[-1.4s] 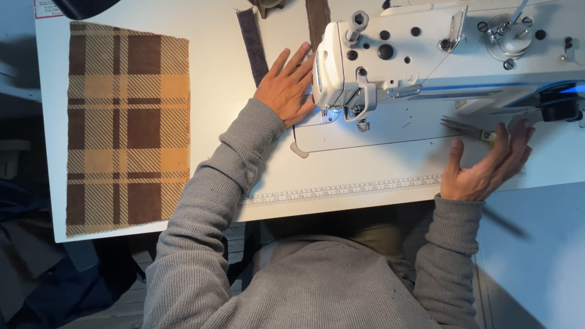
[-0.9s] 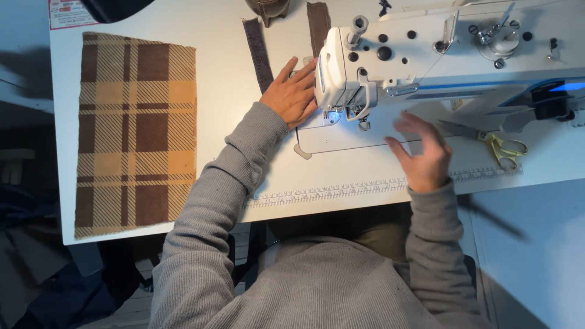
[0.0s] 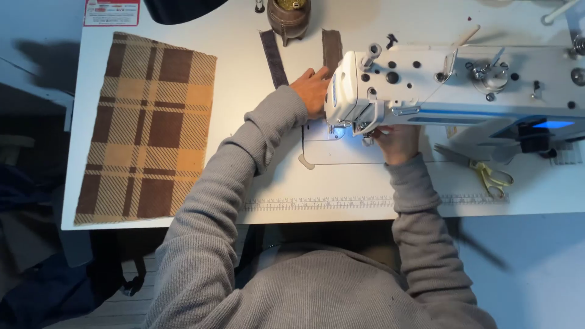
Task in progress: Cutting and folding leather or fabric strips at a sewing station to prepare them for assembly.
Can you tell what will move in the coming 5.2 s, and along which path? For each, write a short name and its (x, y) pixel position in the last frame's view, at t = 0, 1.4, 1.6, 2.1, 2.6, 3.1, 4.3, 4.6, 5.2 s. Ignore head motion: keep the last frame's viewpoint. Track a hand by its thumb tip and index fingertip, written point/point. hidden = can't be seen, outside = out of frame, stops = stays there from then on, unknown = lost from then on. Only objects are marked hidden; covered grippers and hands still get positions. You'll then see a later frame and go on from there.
gold-handled scissors: (477, 166) (486, 171) (485, 177) (316, 223) (297, 203) (295, 175) (388, 212) stops
brown sewn fabric strip with dark inside: (332, 59) (253, 132) (249, 142) (249, 159) (248, 159) (250, 158) (324, 273) (311, 296) (308, 288)
left hand: (326, 113)/(337, 94) (281, 131)/(266, 132) (270, 142)/(263, 142) (269, 154)/(264, 150) (266, 157)/(263, 154) (264, 155)/(260, 152) (322, 289)/(319, 285) (309, 307)/(303, 308) outside/(296, 323)
right hand: (363, 126)/(367, 117) (504, 196)/(501, 184) (501, 199)/(504, 180) (337, 235)/(317, 223) (312, 198)/(294, 223) (307, 168)/(299, 192) (343, 260)/(333, 258) (334, 287)/(320, 286) (320, 276)/(318, 272)

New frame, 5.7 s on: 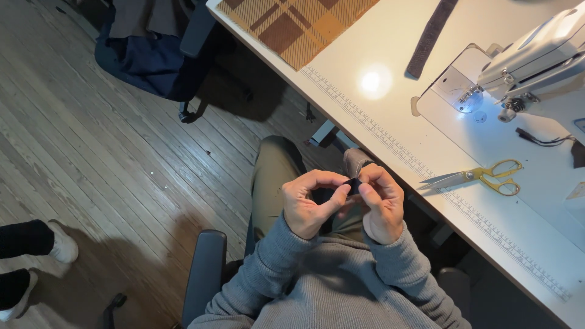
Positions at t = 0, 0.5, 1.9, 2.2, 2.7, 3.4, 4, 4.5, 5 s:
brown sewn fabric strip with dark inside: (353, 176) (350, 175) (340, 166) (335, 162) (333, 164) (333, 164) (335, 166) (339, 173) (340, 172)
left hand: (344, 189)/(342, 180) (340, 186)/(340, 178) (335, 183)/(336, 175) (342, 189)/(329, 167) (323, 173)/(318, 160) (332, 181)/(324, 169) (331, 176)/(334, 174) (328, 176)/(333, 177) (336, 191)/(335, 185)
right hand: (367, 187)/(362, 183) (368, 185)/(362, 181) (348, 184)/(351, 175) (345, 172)/(348, 165) (343, 176)/(340, 173) (341, 179)/(341, 170) (352, 176)/(347, 169) (352, 183)/(345, 177) (352, 184)/(353, 181)

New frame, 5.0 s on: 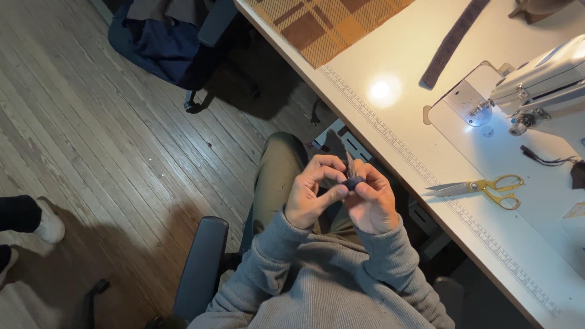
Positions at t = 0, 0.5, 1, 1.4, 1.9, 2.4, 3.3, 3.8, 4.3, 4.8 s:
brown sewn fabric strip with dark inside: (350, 173) (350, 179) (341, 163) (341, 164) (342, 162) (342, 171) (351, 179) (349, 180) (349, 179) (346, 176)
left hand: (345, 191)/(343, 184) (344, 202)/(346, 199) (340, 183)/(327, 172) (339, 183)/(335, 177) (336, 181)/(331, 176) (336, 187)/(332, 183) (344, 186)/(341, 179) (342, 187)/(336, 180) (341, 183)/(336, 181) (338, 174)/(331, 164)
right hand: (362, 185)/(362, 183) (359, 184)/(358, 186) (352, 185)/(356, 169) (354, 186)/(353, 168) (344, 194)/(347, 181) (352, 197)/(359, 192) (366, 182)/(372, 168) (362, 184)/(366, 180) (362, 189)/(367, 185) (361, 183)/(359, 180)

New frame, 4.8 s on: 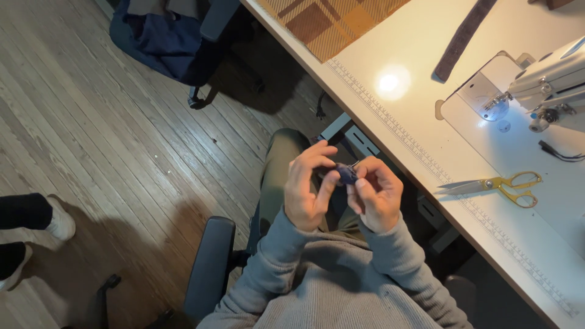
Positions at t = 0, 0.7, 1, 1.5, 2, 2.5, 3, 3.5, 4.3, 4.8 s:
brown sewn fabric strip with dark inside: (346, 174) (340, 181) (325, 184) (343, 176) (337, 169) (352, 179) (350, 171) (348, 175) (345, 179) (355, 170)
left hand: (337, 173)/(330, 163) (339, 187)/(341, 180) (341, 189)/(346, 187) (356, 196)/(348, 183) (347, 188)/(343, 181) (347, 186)/(345, 179) (352, 183)/(337, 177) (342, 176)/(338, 174) (345, 179)/(340, 178) (342, 186)/(340, 169)
right hand: (361, 180)/(360, 178) (353, 194)/(357, 187) (357, 203)/(364, 194) (361, 197)/(366, 191) (357, 194)/(358, 179) (366, 191)/(368, 184) (366, 186)/(363, 185) (361, 179)/(356, 178) (354, 185)/(358, 177) (377, 160)/(362, 167)

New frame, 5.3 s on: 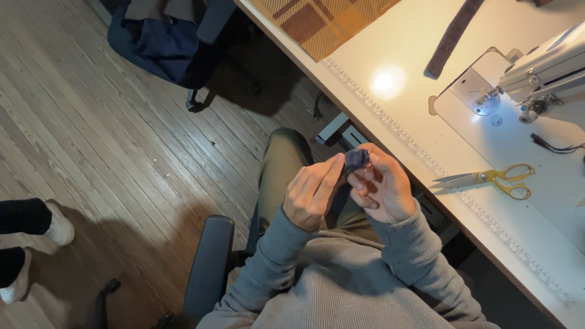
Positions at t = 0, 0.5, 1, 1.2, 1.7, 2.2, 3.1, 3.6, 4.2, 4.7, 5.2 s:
brown sewn fabric strip with dark inside: (355, 161) (358, 178) (351, 180) (363, 179) (360, 192) (364, 197) (368, 207) (359, 203) (361, 197) (364, 205) (353, 196)
left hand: (337, 172)/(339, 156) (345, 180)/(342, 174) (345, 176)/(344, 171) (344, 190)/(349, 179) (348, 194)/(343, 185) (348, 194)/(357, 185) (357, 212)/(356, 205) (350, 203)/(350, 203) (349, 211)/(350, 196) (348, 203)/(354, 199) (348, 199)/(343, 199)
right hand: (379, 154)/(361, 155) (360, 187)/(353, 167) (360, 187)/(357, 172) (365, 186)/(370, 163) (364, 193)/(361, 182) (363, 196)/(388, 177) (383, 197)/(386, 196) (373, 205)/(376, 197) (373, 191)/(380, 188) (370, 205)/(373, 199) (367, 199)/(371, 191)

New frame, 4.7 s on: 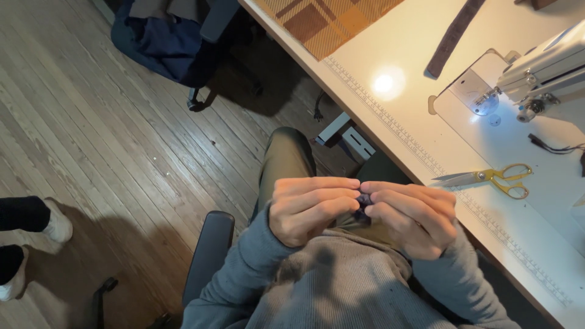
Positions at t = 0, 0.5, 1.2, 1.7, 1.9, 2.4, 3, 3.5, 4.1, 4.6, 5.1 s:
brown sewn fabric strip with dark inside: (363, 205) (352, 197) (347, 196) (335, 201) (331, 197) (337, 187) (312, 198) (287, 204) (270, 215) (253, 208) (246, 224)
left hand: (347, 203)/(353, 199) (347, 199)/(343, 199) (337, 204)/(341, 202) (323, 209)/(325, 202) (315, 204)/(314, 199) (316, 191)/(316, 191) (318, 205)/(304, 193) (286, 209)/(273, 205) (251, 205)/(242, 207) (241, 217)/(225, 219) (248, 222)/(235, 224)
right hand: (368, 206)/(372, 200) (366, 200)/(370, 191) (357, 195)/(356, 189) (346, 188)/(344, 183) (347, 185)/(345, 182) (359, 172)/(351, 169) (328, 202)/(322, 192) (295, 198)/(300, 193) (294, 196)/(289, 201) (274, 197)/(273, 195) (261, 223)/(256, 217)

